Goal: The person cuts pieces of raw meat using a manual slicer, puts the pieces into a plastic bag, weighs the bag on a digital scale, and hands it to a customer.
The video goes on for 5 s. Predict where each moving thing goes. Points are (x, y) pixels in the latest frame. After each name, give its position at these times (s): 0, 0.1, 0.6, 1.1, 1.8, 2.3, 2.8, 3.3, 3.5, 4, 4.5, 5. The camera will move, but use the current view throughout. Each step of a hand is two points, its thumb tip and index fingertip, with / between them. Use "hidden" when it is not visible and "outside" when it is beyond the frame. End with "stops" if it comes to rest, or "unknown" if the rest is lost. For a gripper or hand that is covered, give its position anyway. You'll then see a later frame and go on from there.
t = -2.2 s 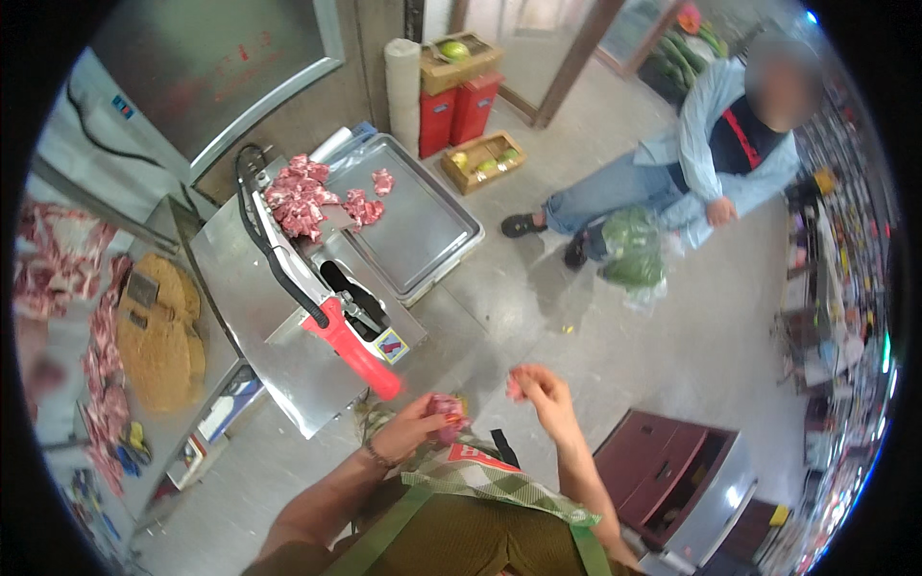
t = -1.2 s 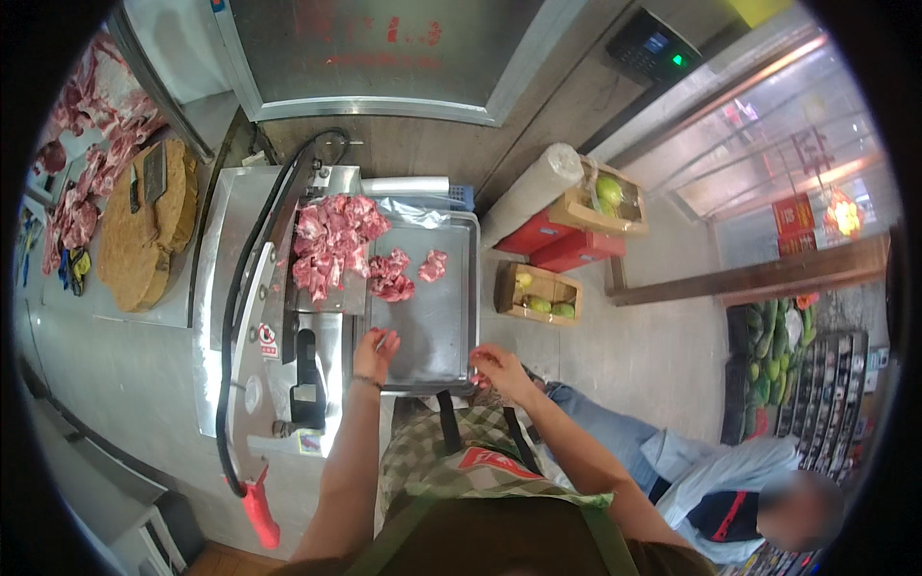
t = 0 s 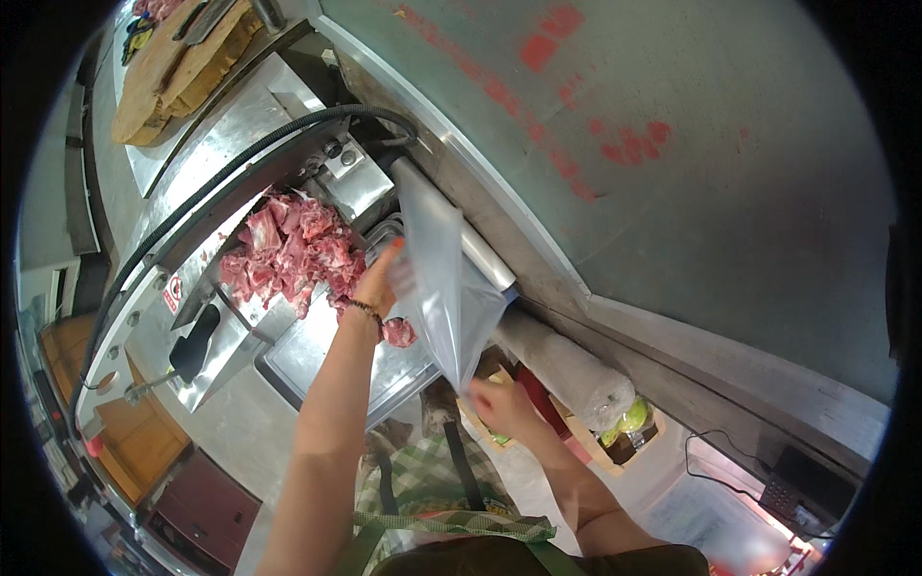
clear plastic bag: (447, 288) (445, 306) (426, 303) (362, 424) (224, 480) (213, 491) (258, 497) (273, 508) (283, 487) (344, 454) (381, 454) (380, 340)
left hand: (399, 250)/(407, 250) (394, 263)/(404, 259) (417, 368)/(411, 376) (272, 478)/(295, 495) (187, 477)/(190, 465) (254, 513)/(254, 507) (194, 485)/(195, 479) (240, 502)/(225, 498) (266, 517)/(257, 508) (324, 505)/(310, 492) (318, 442)/(329, 437) (338, 340)/(323, 328)
right hand: (469, 397)/(464, 380) (471, 400)/(469, 383) (442, 237)/(457, 230) (445, 235)/(461, 232) (267, 494)/(267, 481) (233, 503)/(236, 504) (329, 478)/(335, 465) (274, 495)/(249, 482) (320, 442)/(310, 431) (418, 383)/(421, 377) (458, 422)/(430, 419) (423, 335)/(423, 324)

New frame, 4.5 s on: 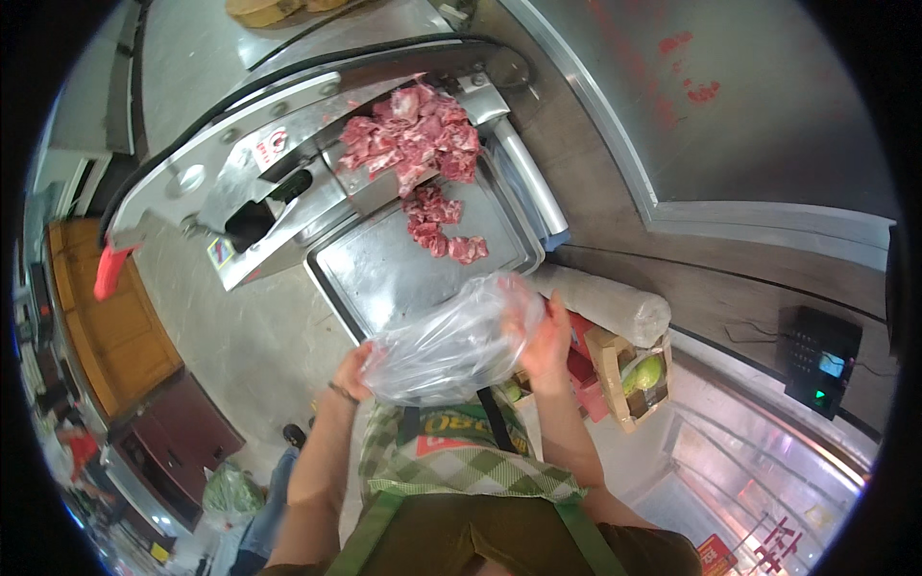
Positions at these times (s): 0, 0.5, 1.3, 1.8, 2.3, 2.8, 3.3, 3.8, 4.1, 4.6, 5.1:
pile of chopped pork: (413, 137) (413, 137) (413, 137) (413, 137) (413, 137) (413, 137) (400, 138) (393, 140) (389, 142) (363, 176) (400, 220)
small bunch of pork pieces: (435, 223) (435, 223) (428, 235) (433, 240) (436, 229) (430, 240) (418, 228) (403, 224) hidden hidden hidden
clear plastic bag: (451, 343) (440, 259) (432, 236) (450, 237) (453, 208) (424, 227) (425, 227) (413, 225) (422, 216) (411, 229) (413, 227)
left hand: (366, 340)/(380, 336) (399, 251)/(382, 241) (405, 258)/(409, 246) (384, 266)/(391, 265) (392, 217)/(396, 213) (352, 252)/(360, 239) (362, 243)/(370, 229) (358, 233)/(366, 219) (354, 230)/(366, 219) (356, 229)/(368, 227) (362, 230)/(375, 223)
right hand: (552, 295)/(528, 289) (482, 261)/(481, 252) (481, 215)/(461, 214) (519, 226)/(508, 229) (488, 136)/(482, 131) (469, 155)/(477, 129) (426, 131)/(444, 116) (419, 191)/(430, 179) (405, 107)/(422, 101) (380, 184)/(382, 173) (418, 240)/(420, 233)

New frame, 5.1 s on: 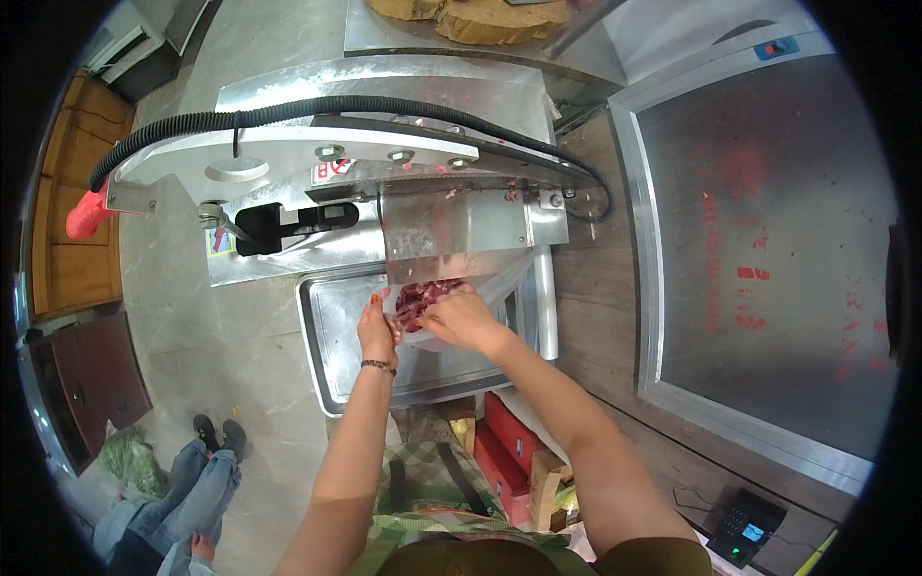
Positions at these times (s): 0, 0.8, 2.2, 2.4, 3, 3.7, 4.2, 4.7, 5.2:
pile of chopped pork: (419, 301) (445, 305) (173, 517) (138, 508) hidden hidden hidden hidden hidden
clear plastic bag: (429, 314) (462, 306) (173, 531) (134, 516) hidden hidden hidden hidden hidden
left hand: (377, 295)/(391, 291) (391, 313)/(399, 309) (212, 513)/(215, 500) (145, 505)/(144, 489) unknown
right hand: (431, 331)/(434, 322) (547, 278)/(542, 279) (159, 518)/(146, 497) (138, 510)/(115, 443) (50, 334)/(48, 311) unknown

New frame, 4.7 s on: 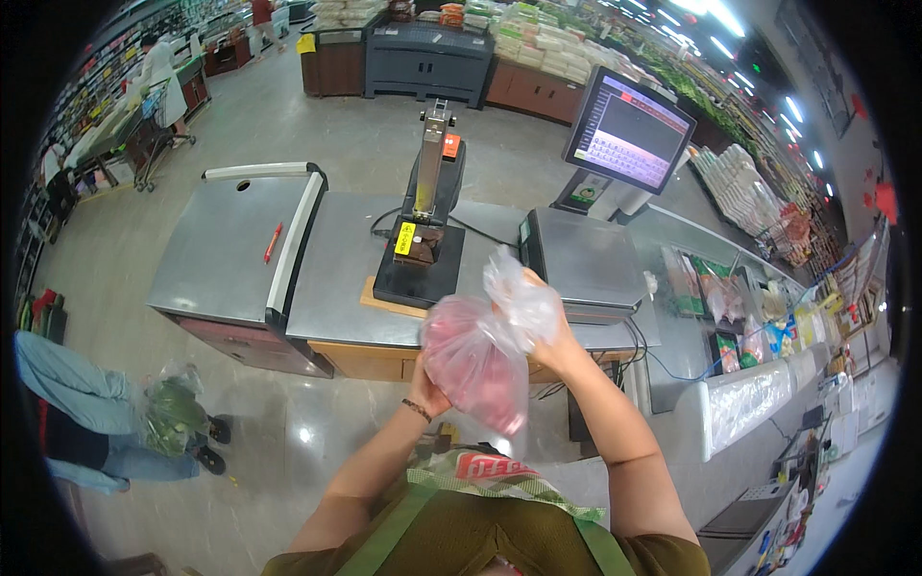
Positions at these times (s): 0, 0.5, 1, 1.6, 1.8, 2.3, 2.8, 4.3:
pile of chopped pork: (475, 367) (372, 302) (363, 310) (497, 310) (563, 265) (563, 269) (574, 270) (574, 270)
clear plastic bag: (483, 353) (374, 281) (365, 291) (525, 279) (590, 242) (583, 256) (595, 257) (595, 257)
left hand: (425, 343)/(463, 341) (343, 292)/(368, 283) (336, 289)/(358, 281) (485, 320)/(495, 318) (555, 285)/(560, 281) (550, 289)/(553, 291) (521, 304)/(520, 302) (518, 308)/(517, 307)
right hand: (492, 319)/(492, 295) (405, 238)/(409, 230) (406, 239)/(412, 230) (592, 211)/(589, 190) (643, 185)/(645, 171) (634, 249)/(629, 234) (645, 197)/(643, 188) (654, 151)/(659, 142)

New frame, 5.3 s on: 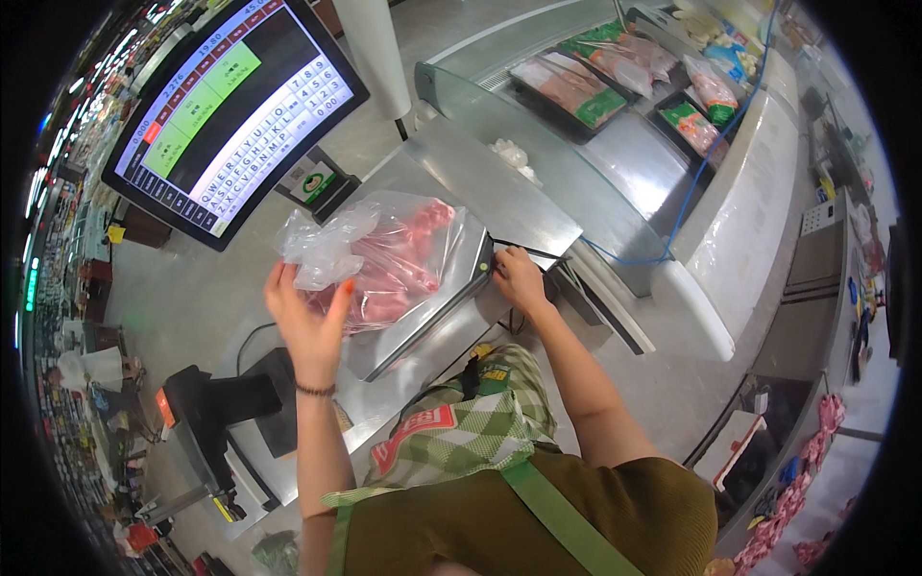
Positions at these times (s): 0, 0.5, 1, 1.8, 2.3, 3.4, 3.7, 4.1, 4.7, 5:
pile of chopped pork: (389, 271) (373, 283) (365, 295) (301, 360) outside hidden hidden outside stops
clear plastic bag: (377, 264) (354, 277) (327, 292) (281, 354) outside hidden hidden outside stops
white price sticker: hidden (415, 252) hidden hidden hidden outside hidden hidden hidden hidden
left hand: (338, 285)/(307, 261) (299, 275)/(315, 275) (325, 281)/(321, 276) (330, 292)/(325, 277) (264, 545)/(247, 531) outside outside outside (636, 511)/(649, 511) (697, 518)/(706, 516)
right hand: (498, 272)/(500, 264) (435, 248)/(435, 240) (381, 287)/(361, 257) (378, 308)/(353, 282) (359, 476)/(326, 471) (289, 552)/(285, 552) (286, 560)/(285, 559) outside outside outside

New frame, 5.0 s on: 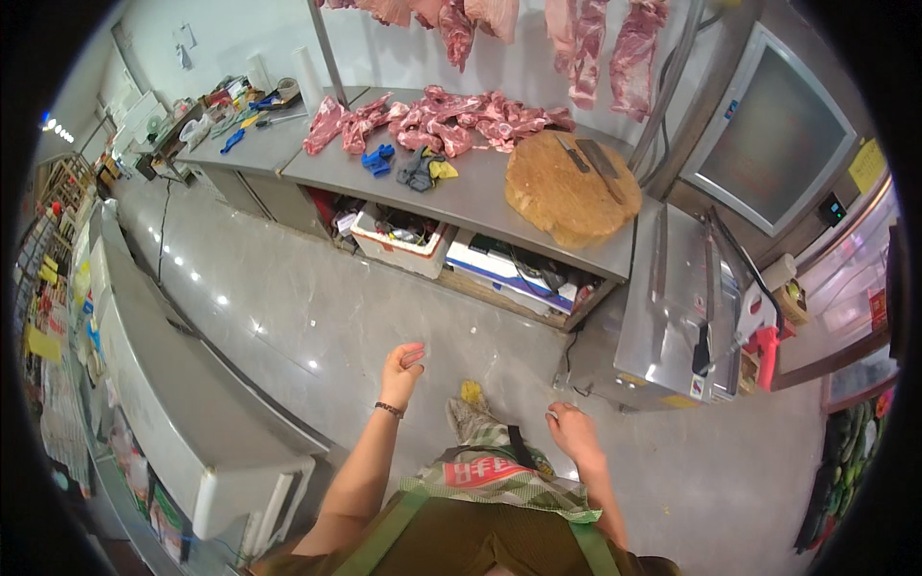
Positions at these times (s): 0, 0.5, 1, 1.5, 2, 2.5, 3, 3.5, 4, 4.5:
gray and yellow rag: (425, 170) (425, 170) (439, 190) (459, 137) (499, 122) (508, 142) (414, 137) (385, 157) (408, 146) (411, 147)
long strip of raw pork: (586, 50) (586, 50) (586, 50) (586, 50) (586, 50) (586, 50) (586, 50) (602, 40) (606, 40) (628, 65)
left hand: (420, 366)/(419, 346) (371, 163)/(399, 162) (421, 185)/(418, 174) (440, 138)/(456, 143) (476, 116)/(501, 118) (482, 125)/(503, 129) (406, 120)/(424, 122) (372, 148)/(390, 150) (393, 136)/(412, 140) (400, 134)/(415, 139)
right hand: (552, 416)/(554, 409) (496, 269)/(500, 267) (435, 251)/(445, 253) (434, 113)/(467, 103) (509, 100)/(523, 105) (518, 125)/(532, 125) (518, 82)/(528, 80) outside outside outside

